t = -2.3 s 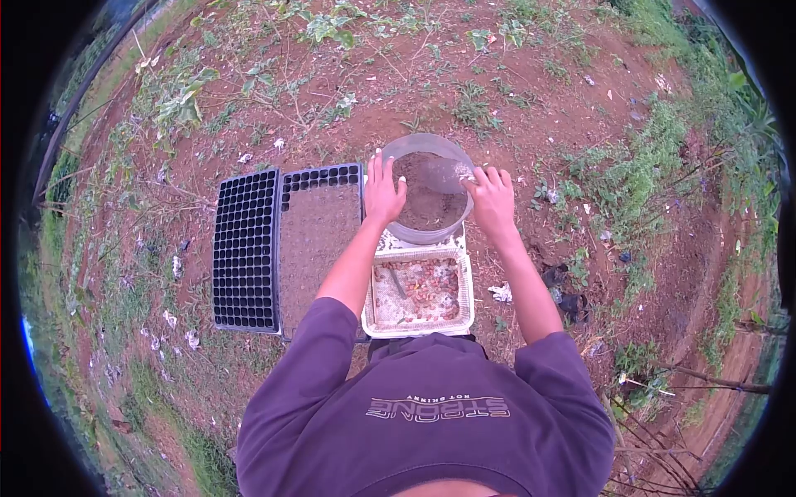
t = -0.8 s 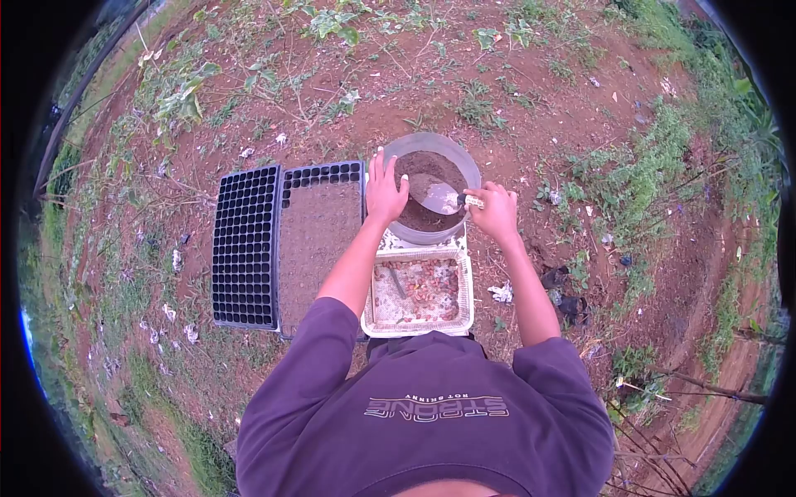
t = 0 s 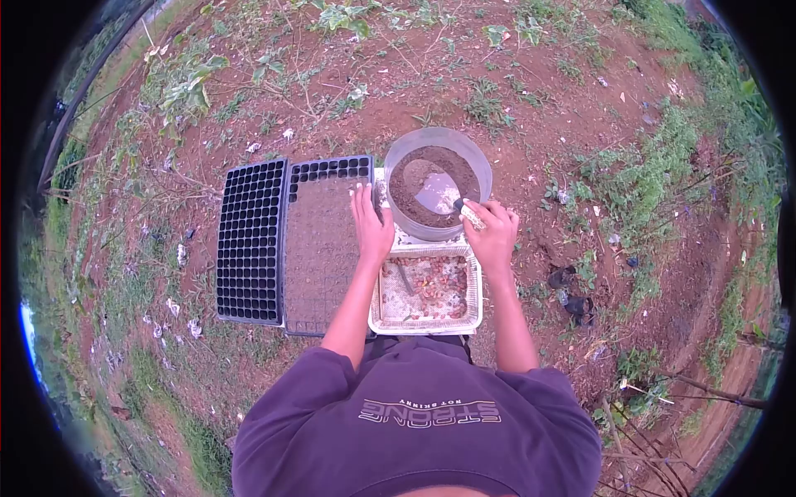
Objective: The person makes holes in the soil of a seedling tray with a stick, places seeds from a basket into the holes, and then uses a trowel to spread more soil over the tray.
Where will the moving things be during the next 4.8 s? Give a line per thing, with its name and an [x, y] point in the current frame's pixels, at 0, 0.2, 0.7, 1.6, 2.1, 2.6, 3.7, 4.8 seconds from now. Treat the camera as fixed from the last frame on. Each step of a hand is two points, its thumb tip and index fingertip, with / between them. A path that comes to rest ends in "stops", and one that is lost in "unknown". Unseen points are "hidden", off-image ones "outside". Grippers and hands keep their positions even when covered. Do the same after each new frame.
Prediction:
metal trowel with patterned handle: [450, 200] [423, 198] [326, 208] [302, 200] [304, 200] [300, 200] [318, 225] [318, 216]
left hand: [385, 206]/[367, 185] [353, 218]/[337, 199] [288, 228]/[280, 216] unknown
right hand: [464, 219]/[467, 203] [437, 218]/[441, 201] [340, 221]/[339, 206] [312, 213]/[308, 200] [312, 212]/[308, 200] [307, 210]/[304, 201] [331, 233]/[330, 220] [331, 232]/[336, 220]

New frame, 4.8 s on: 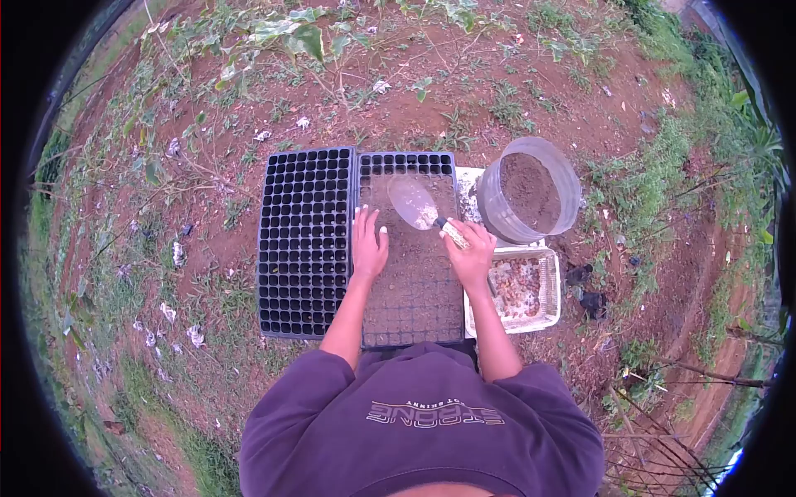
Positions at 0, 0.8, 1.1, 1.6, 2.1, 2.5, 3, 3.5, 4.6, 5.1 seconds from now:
metal trowel with patterned handle: [429, 216] [581, 209] [565, 205] [567, 200] [553, 192] [579, 189] [548, 218] [539, 221] [538, 217] [549, 184]
left hand: [383, 230]/[376, 211] [515, 181]/[493, 156] [522, 179]/[504, 153] [520, 179]/[504, 154] [519, 180]/[504, 156] [518, 178]/[503, 155] [511, 178]/[500, 151] stops
right hand: [445, 235]/[452, 222] [589, 213]/[591, 207] [576, 208]/[574, 203] [570, 212]/[576, 200] [561, 205]/[566, 194] [581, 206]/[585, 196] [558, 215]/[559, 204] [544, 219]/[544, 210] [543, 212]/[550, 205] [565, 184]/[571, 182]

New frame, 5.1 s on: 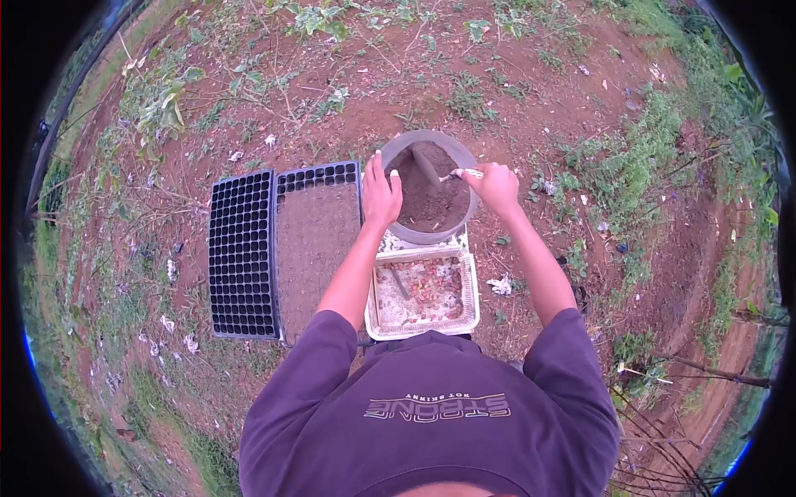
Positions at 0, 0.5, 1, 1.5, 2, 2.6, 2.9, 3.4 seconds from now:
metal trowel with patterned handle: [442, 178] [461, 196] [457, 187] [448, 193] [439, 197] [451, 196] [451, 199] [417, 208]
right hand: [459, 175]/[475, 171] [473, 192]/[484, 181] [472, 189]/[471, 185] [459, 201]/[468, 192] [449, 209]/[455, 197] [463, 210]/[466, 193] [463, 216]/[470, 198] [431, 230]/[438, 209]

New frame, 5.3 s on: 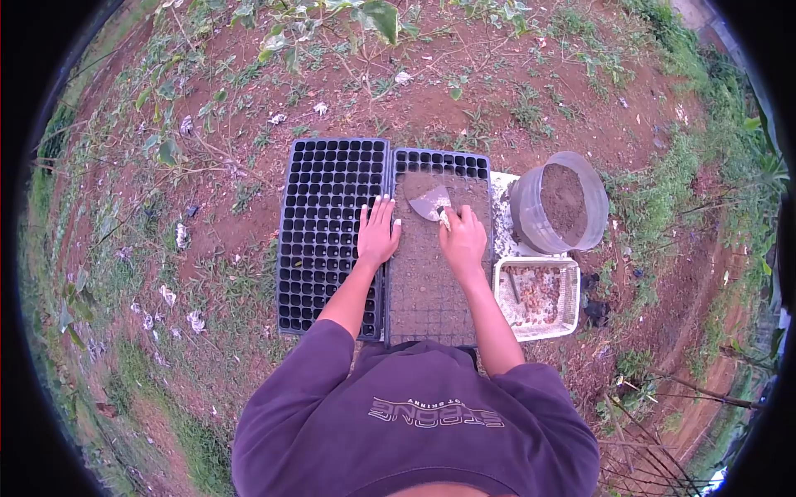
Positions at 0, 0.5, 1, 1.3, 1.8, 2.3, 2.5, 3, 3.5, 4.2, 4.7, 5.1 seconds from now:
metal trowel with patterned handle: [439, 207] [435, 200] [439, 201] [439, 200] [431, 231] [436, 216] [436, 224] [438, 209] [429, 206] [421, 211] [421, 209] [432, 205]
right hand: [443, 225]/[447, 207] [440, 219]/[443, 202] [442, 223]/[444, 206] [443, 223]/[445, 206] [444, 251]/[448, 236] [445, 236]/[451, 223] [445, 244]/[450, 232] [444, 231]/[450, 218] [435, 226]/[440, 213] [429, 233]/[432, 220] [427, 230]/[431, 217] [435, 227]/[440, 215]

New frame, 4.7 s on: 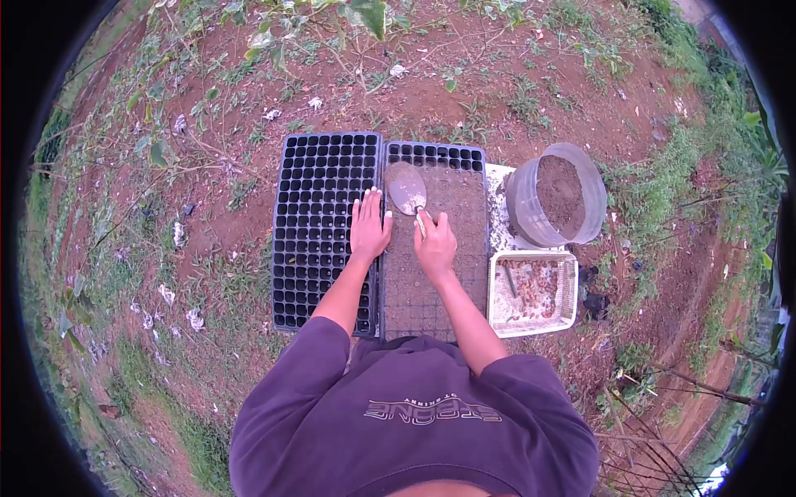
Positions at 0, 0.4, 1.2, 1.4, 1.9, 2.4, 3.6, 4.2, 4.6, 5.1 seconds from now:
metal trowel with patterned handle: [414, 203] [425, 198] [433, 203] [423, 200] [479, 232] [591, 232] [576, 231] stops
left hand: [388, 213]/[377, 191] [389, 214]/[377, 191] [389, 215]/[378, 191] [388, 216]/[378, 192] [422, 228]/[412, 208] [517, 211]/[509, 187] [546, 197]/[544, 170] [513, 260]/[505, 235] [493, 296]/[488, 268] [488, 306]/[484, 279]
right hand: [420, 224]/[424, 211] [428, 221]/[433, 209] [436, 225]/[440, 212] [428, 224]/[432, 210] [495, 239]/[507, 236] [613, 235]/[617, 238] [582, 225]/[588, 221] [550, 271]/[561, 261] [507, 294]/[515, 282] [512, 294]/[517, 290]

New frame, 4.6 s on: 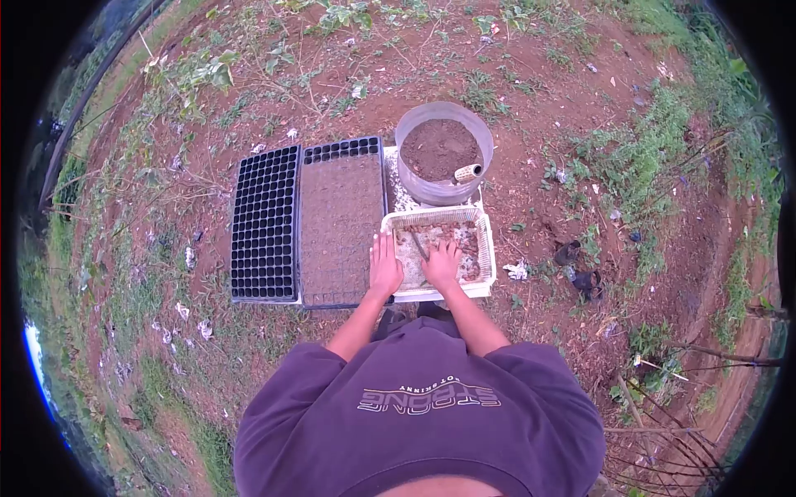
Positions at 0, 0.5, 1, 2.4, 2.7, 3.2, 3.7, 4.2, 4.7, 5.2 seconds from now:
short thin stick: [420, 247] [425, 247] [424, 257] [344, 196] [328, 187] [309, 173] stops
left hand: [396, 259]/[386, 232] [391, 268]/[385, 243] [392, 271]/[384, 245] [304, 215]/[303, 205] [301, 200]/[299, 183] stops
right hand: [422, 260]/[431, 248] [422, 258]/[430, 254] [425, 268]/[432, 267] [337, 196]/[341, 193] [324, 187]/[326, 179] [311, 180]/[312, 172] [308, 184]/[306, 175] stops

